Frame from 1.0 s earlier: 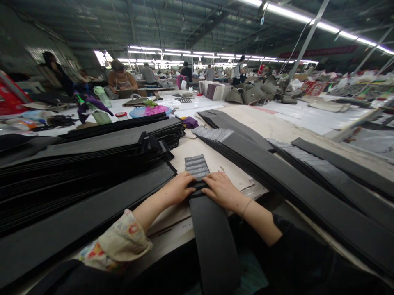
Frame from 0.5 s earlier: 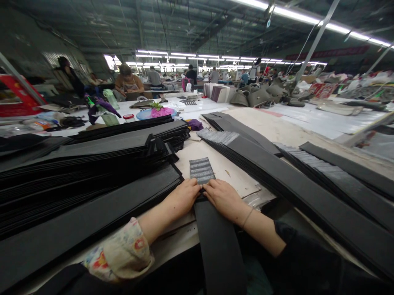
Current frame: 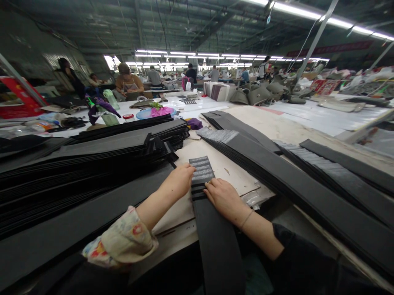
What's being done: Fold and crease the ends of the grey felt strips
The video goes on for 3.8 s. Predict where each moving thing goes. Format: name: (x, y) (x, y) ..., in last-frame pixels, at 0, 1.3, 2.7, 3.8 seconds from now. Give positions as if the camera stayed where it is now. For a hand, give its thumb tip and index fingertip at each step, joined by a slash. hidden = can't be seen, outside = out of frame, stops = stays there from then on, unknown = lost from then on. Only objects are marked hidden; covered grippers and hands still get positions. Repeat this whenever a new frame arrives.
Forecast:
left hand: (193, 174)/(196, 173) (206, 179)/(211, 175) (200, 185)/(200, 180) (210, 197)/(213, 179)
right hand: (205, 191)/(207, 191) (208, 191)/(207, 190) (208, 185)/(205, 180) (213, 181)/(207, 180)

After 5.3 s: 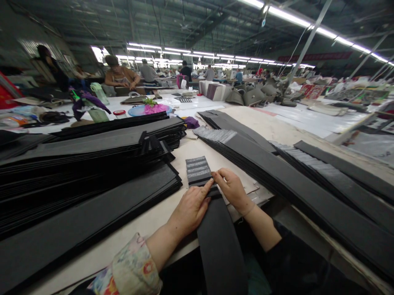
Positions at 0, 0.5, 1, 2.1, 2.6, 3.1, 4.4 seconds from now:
bunch of grey felt strips: (217, 235) (218, 236) (218, 234) (307, 123) (340, 140) outside outside
bunch of grey felt strips: (197, 164) (197, 164) (197, 164) (197, 164) (197, 164) (197, 164) (227, 248)
left hand: (209, 200)/(213, 180) (211, 205)/(216, 200) (208, 200)/(202, 175) (212, 201)/(212, 193) (211, 206)/(214, 195) (212, 206)/(214, 197) (205, 199)/(203, 200)
right hand: (214, 173)/(217, 183) (217, 176)/(213, 177) (212, 183)/(206, 185) outside unknown

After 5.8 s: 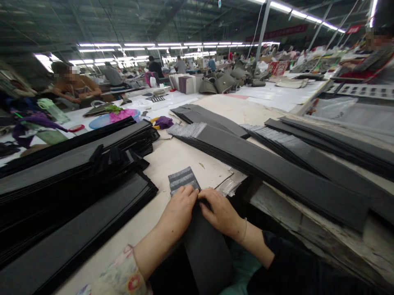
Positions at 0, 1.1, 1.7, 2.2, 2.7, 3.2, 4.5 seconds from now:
bunch of grey felt strips: (207, 249) (201, 242) (200, 241) (200, 241) (202, 241) (201, 242) (201, 237)
left hand: (192, 199)/(200, 194) (179, 209)/(183, 201) (173, 215)/(181, 205) (170, 196)/(174, 196) (189, 186)/(188, 185) (188, 190)/(193, 184) (187, 192)/(192, 191)
right hand: (203, 203)/(196, 197) (189, 203)/(183, 197) (191, 203)/(189, 199) (193, 205)/(190, 199) (195, 203)/(191, 199) (194, 202)/(190, 197) (192, 196)/(190, 184)

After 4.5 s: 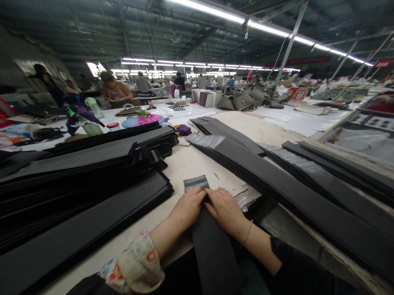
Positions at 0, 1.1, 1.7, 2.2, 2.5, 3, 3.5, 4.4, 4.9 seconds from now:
left hand: (202, 199)/(207, 199) (197, 206)/(198, 202) (189, 204)/(193, 204) (189, 190)/(190, 189) (195, 185)/(190, 184) (203, 183)/(197, 187) (199, 189)/(203, 182) (202, 193)/(209, 189) (193, 199)/(196, 190)
right hand: (207, 204)/(205, 191) (202, 204)/(199, 201) (203, 204)/(201, 202) (204, 204)/(201, 201) (204, 203)/(201, 201) (204, 203)/(201, 201) (205, 203)/(201, 200) (205, 202)/(202, 202) (200, 199)/(199, 188)

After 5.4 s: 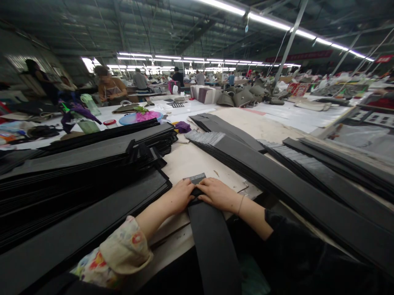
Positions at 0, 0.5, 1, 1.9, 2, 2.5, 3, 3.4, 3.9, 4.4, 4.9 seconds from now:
left hand: (194, 197)/(197, 193) (186, 186)/(188, 187) (197, 179)/(195, 178) (199, 180)/(204, 176) (199, 181)/(204, 178) (194, 184)/(198, 178) (190, 185)/(193, 180) (189, 188)/(194, 187) (202, 211)/(199, 194) (203, 208)/(203, 205) (204, 211)/(200, 211)
right hand: (199, 198)/(196, 189) (201, 197)/(202, 187) (202, 196)/(202, 187) (202, 196)/(202, 187) (202, 197)/(202, 187) (201, 189)/(205, 189) (199, 186)/(195, 178) (198, 186)/(196, 184) (198, 182)/(197, 172) (205, 175)/(201, 172) (187, 172)/(188, 181)

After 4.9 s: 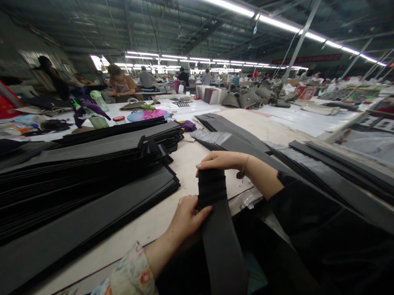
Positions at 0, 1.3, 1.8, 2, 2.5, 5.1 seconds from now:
bunch of grey felt strips: (220, 235) (220, 236) (220, 237) (218, 236) (214, 234) (302, 54)
left hand: (210, 207)/(207, 207) (211, 207)/(211, 204) (211, 207)/(212, 204) (211, 205)/(211, 200) (205, 197)/(206, 192) unknown
right hand: (197, 168)/(197, 177) (198, 178)/(201, 184) (198, 184)/(198, 188) (195, 181)/(197, 185) (213, 204)/(206, 198) outside

